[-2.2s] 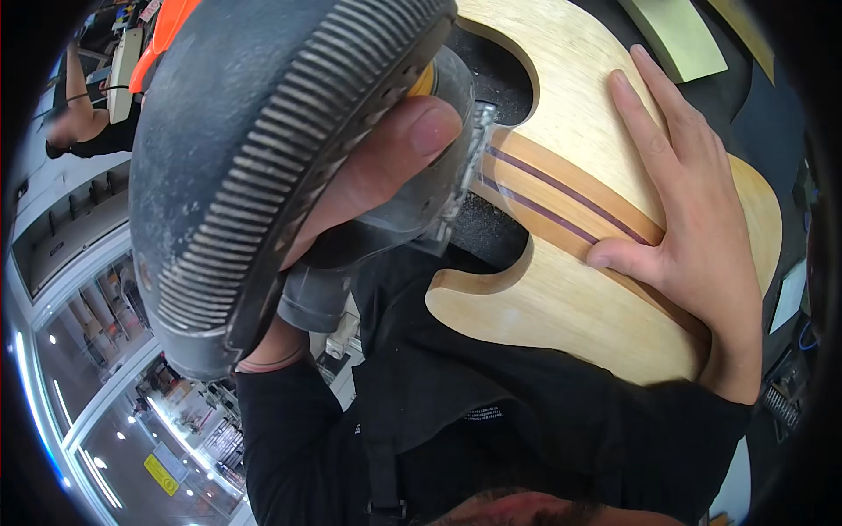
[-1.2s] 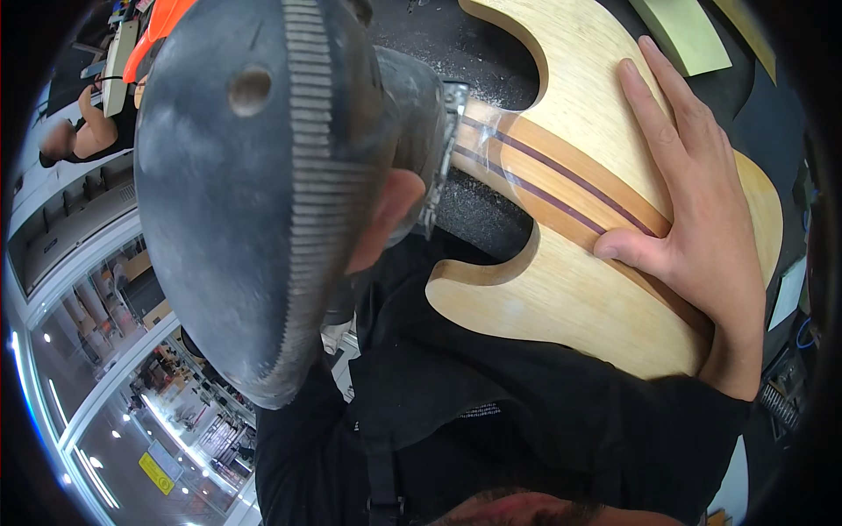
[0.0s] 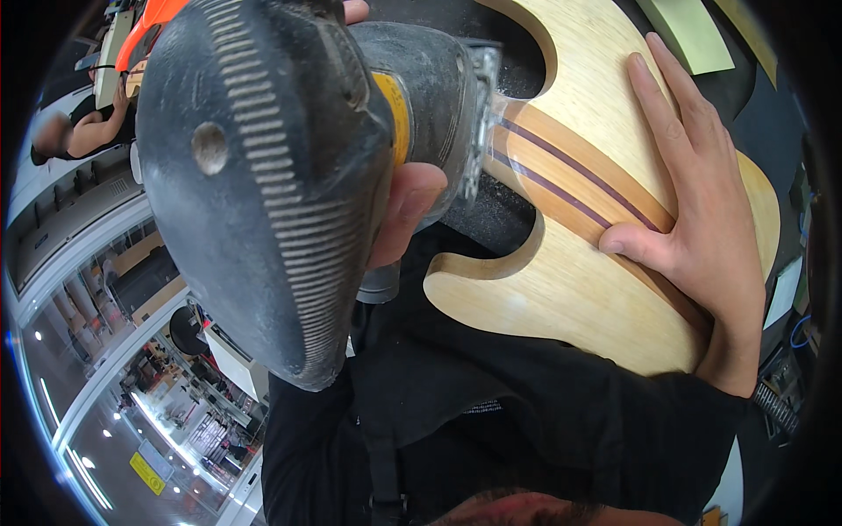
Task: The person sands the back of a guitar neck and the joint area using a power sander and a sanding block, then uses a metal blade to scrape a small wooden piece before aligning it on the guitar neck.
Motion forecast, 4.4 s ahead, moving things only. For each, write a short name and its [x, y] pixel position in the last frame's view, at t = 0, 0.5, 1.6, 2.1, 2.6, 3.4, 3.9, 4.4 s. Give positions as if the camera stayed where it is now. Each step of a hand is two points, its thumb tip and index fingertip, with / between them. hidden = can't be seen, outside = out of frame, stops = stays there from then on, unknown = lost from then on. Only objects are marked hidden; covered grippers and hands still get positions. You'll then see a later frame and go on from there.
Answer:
grey and black power sander: [316, 158] [295, 188] [319, 162] [326, 154] [316, 195] [295, 185] [311, 150] [305, 145]
left hand: [524, 200]/outside [478, 240]/[319, 4] [496, 185]/[336, 9] [480, 185]/[349, 8] [476, 235]/[321, 22] [443, 225]/[341, 5] [447, 187]/outside [435, 155]/outside

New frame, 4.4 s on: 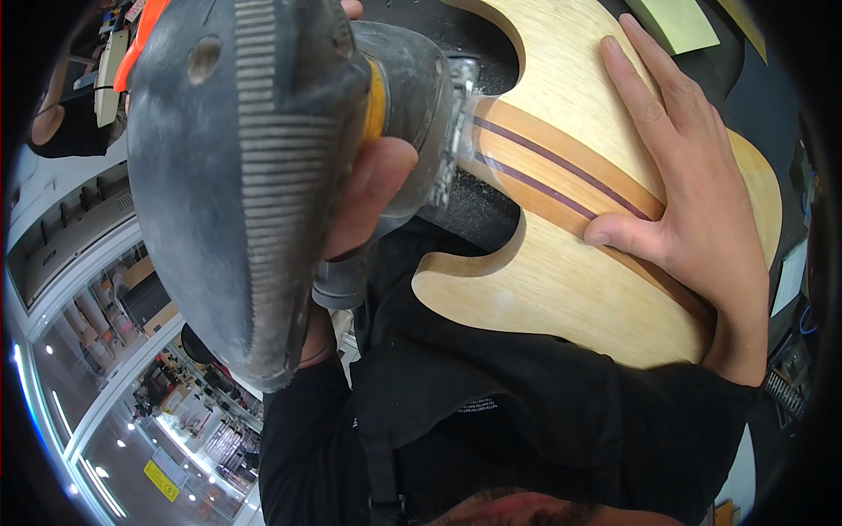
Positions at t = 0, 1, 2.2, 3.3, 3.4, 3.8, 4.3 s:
grey and black power sander: [292, 151] [290, 138] [285, 137] [287, 136] [292, 129] [295, 123] [301, 130]
left hand: [411, 152]/outside [399, 150]/outside [409, 107]/outside [510, 80]/outside [545, 82]/outside [544, 82]/outside [493, 121]/outside

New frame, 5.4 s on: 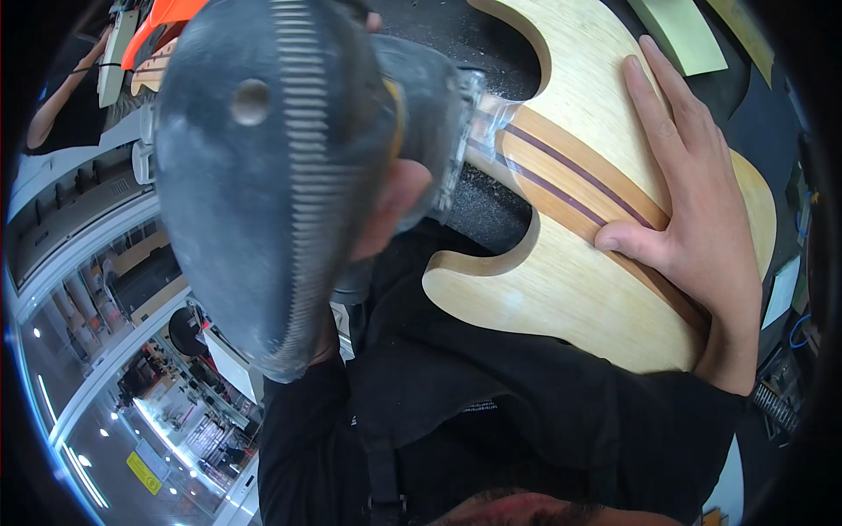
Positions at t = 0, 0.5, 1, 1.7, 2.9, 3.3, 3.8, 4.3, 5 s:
grey and black power sander: [313, 164] [312, 168] [351, 154] [178, 237] [218, 141] [276, 131] [275, 150] [314, 149] [318, 136]
left hand: [404, 153]/[316, 15] [418, 175]/[341, 37] [412, 142]/[357, 35] [160, 262]/[146, 153] [271, 145]/[219, 29] [394, 148]/[333, 14] [385, 170]/[304, 21] [439, 180]/[343, 9] [427, 138]/outside
right hand: [577, 256]/[619, 65] [594, 245]/[635, 70] [599, 211]/[626, 55] [528, 211]/[498, 142] [668, 131]/[698, 170] [631, 134]/[670, 164] [625, 130]/[667, 161] [628, 133]/[667, 159] [635, 132]/[671, 156]

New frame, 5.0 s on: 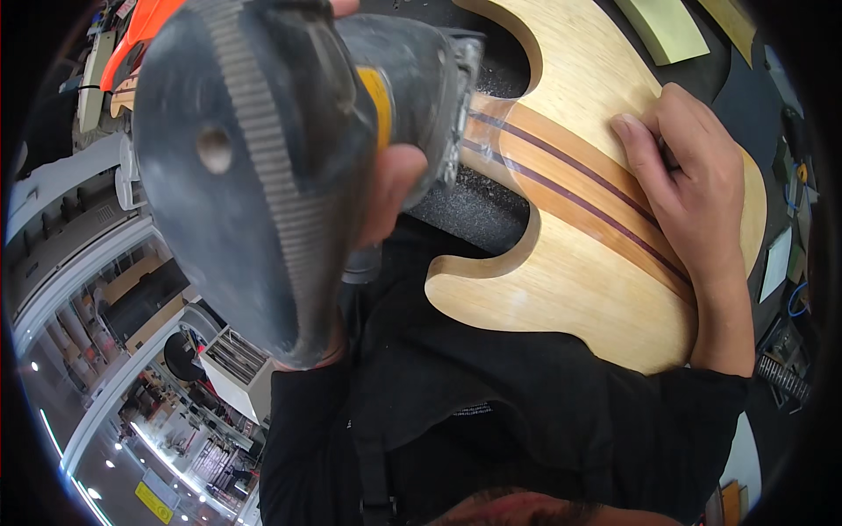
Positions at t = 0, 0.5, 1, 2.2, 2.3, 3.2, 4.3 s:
grey and black power sander: [303, 151] [262, 134] [306, 128] [275, 148] [279, 165] [294, 197] [265, 192]
left hand: [420, 144]/outside [368, 108]/outside [616, 11]/outside [383, 119]/[299, 11] [404, 140]/[298, 23] [394, 238]/[236, 70] [350, 208]/[218, 66]
right hand: [622, 121]/[659, 141] [626, 107]/[631, 67] [624, 107]/[625, 47] stops

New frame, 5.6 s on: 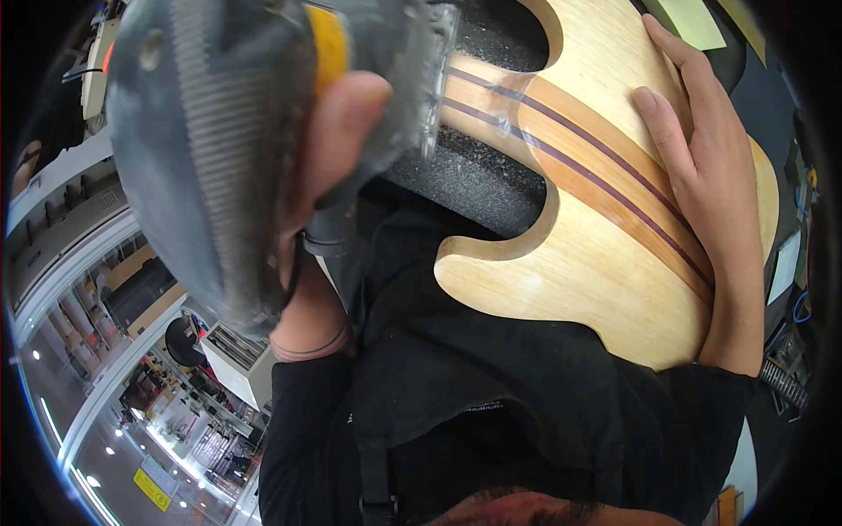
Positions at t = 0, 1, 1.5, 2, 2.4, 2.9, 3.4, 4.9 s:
grey and black power sander: [270, 118] [287, 116] [299, 111] [277, 112] [296, 124] [111, 206] [175, 352] [174, 372]
left hand: [479, 52]/outside [518, 39]/outside unknown
right hand: [650, 95]/[649, 36] [651, 97]/[653, 40] [648, 96]/[648, 38] [647, 97]/[649, 37] [647, 95]/[650, 40] [643, 87]/[652, 27] [309, 386]/[257, 290] [187, 339]/[190, 285]

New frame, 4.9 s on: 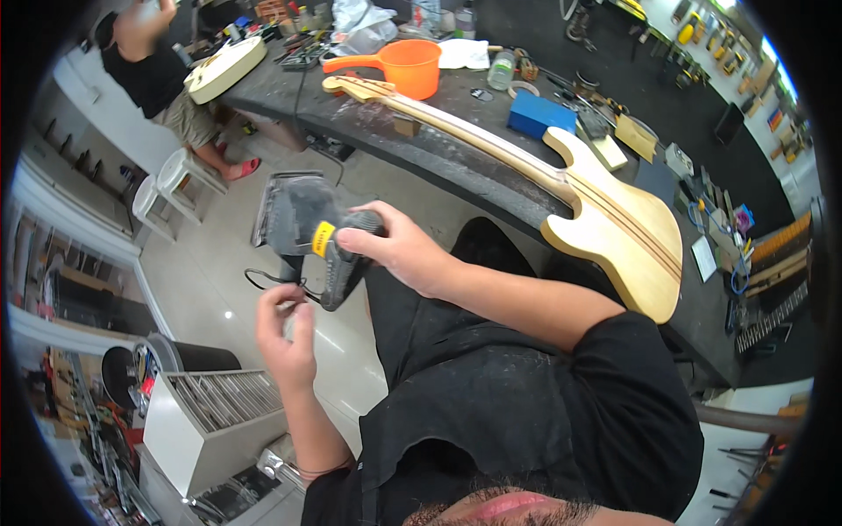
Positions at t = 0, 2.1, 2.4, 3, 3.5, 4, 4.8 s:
grey and black power sander: [316, 237] [282, 85] [286, 90] [326, 70] stops
pale yellow sanding block: [604, 145] [593, 141] [605, 146] [615, 111] [504, 123] [415, 123] [533, 154]
left hand: [306, 306]/[287, 281] [279, 98]/[276, 99] [291, 107]/[281, 105] [296, 76]/[285, 75] [504, 145]/[492, 112] [421, 144]/[422, 115] [542, 174]/[546, 161]
right hand: [337, 235]/[342, 219] [600, 158]/[610, 145] [615, 163]/[624, 151] [630, 111]/[619, 112] [568, 135]/[562, 122] [589, 157]/[584, 150] [583, 202]/[579, 152]

